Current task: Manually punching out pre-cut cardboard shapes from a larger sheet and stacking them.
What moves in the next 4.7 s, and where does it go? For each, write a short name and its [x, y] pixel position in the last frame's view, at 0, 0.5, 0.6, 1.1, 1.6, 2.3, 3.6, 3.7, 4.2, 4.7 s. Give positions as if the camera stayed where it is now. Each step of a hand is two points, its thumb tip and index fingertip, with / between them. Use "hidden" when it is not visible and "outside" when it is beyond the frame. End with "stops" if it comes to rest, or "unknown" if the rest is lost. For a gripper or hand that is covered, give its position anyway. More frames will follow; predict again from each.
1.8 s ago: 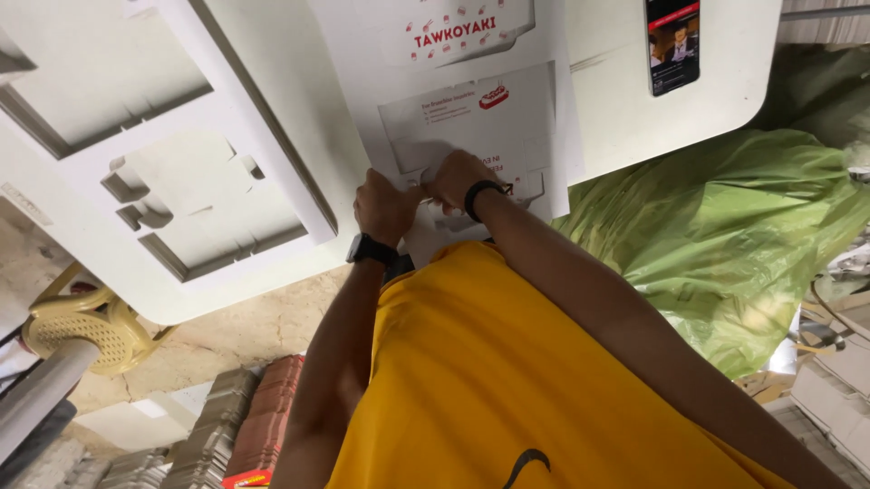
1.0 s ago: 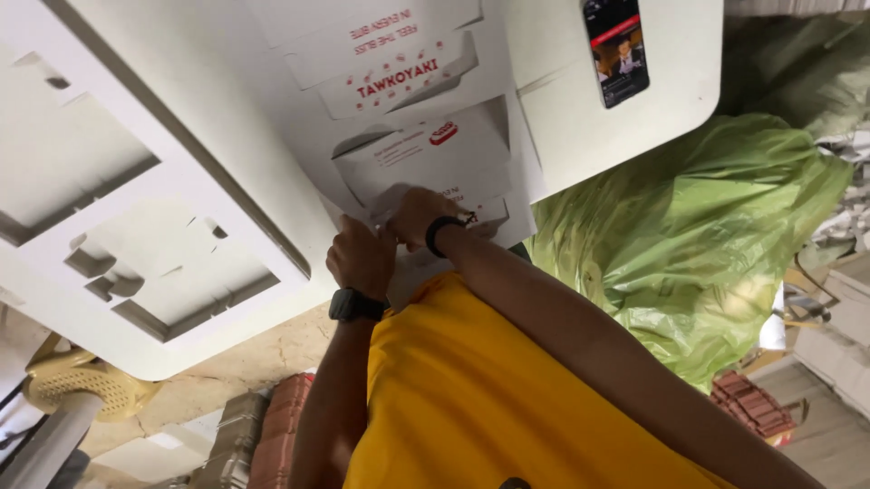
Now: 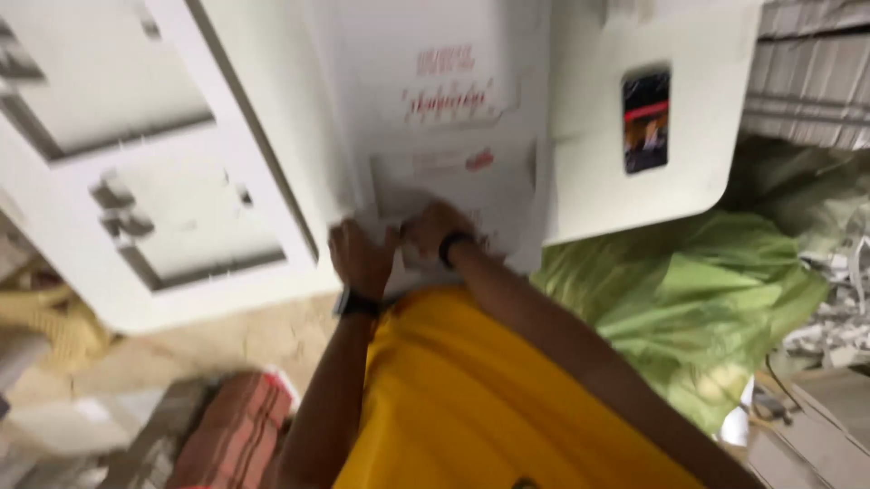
white die-cut cardboard sheets with red TAWKOYAKI print: [449, 136] [447, 151] [449, 152] [450, 153] [447, 150] [451, 148] [450, 153] [448, 152] [450, 149] [445, 156]
left hand: [393, 237]/[359, 235] [391, 240]/[359, 228] [392, 242]/[362, 232] [396, 244]/[372, 249] [390, 239]/[362, 242] [407, 246]/[379, 238] [392, 243]/[375, 249] [390, 240]/[372, 247] [392, 239]/[373, 241] [395, 237]/[357, 230]
right hand: [405, 241]/[415, 255] [399, 240]/[414, 259] [401, 240]/[414, 259] [410, 245]/[414, 263] [403, 248]/[411, 261] [426, 240]/[431, 234] [389, 246]/[414, 256] [390, 247]/[417, 257] [404, 248]/[411, 261] [398, 244]/[406, 253]

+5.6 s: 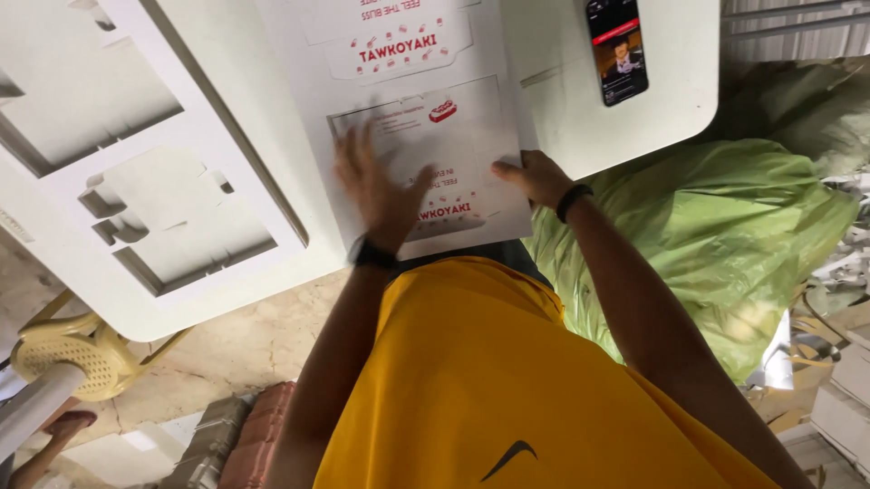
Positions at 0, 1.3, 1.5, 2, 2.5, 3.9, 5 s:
left hand: [427, 167]/[364, 117] [498, 120]/[401, 73] [495, 121]/[403, 74] [495, 121]/[398, 72] [497, 142]/[415, 78] [500, 168]/[438, 100] [493, 169]/[440, 102]
right hand: [490, 169]/[500, 179] [492, 156]/[510, 155] [496, 123]/[510, 114] [499, 133]/[507, 124] [508, 167]/[509, 171] [489, 154]/[512, 170] [479, 160]/[509, 178]

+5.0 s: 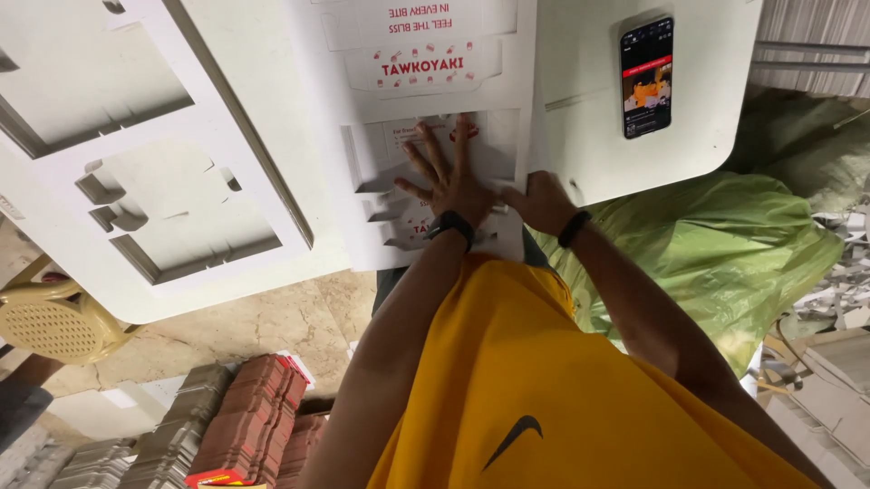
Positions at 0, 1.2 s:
left hand: [502, 200]/[458, 129] [482, 269]/[474, 248]
right hand: [491, 194]/[518, 213] [518, 247]/[507, 247]

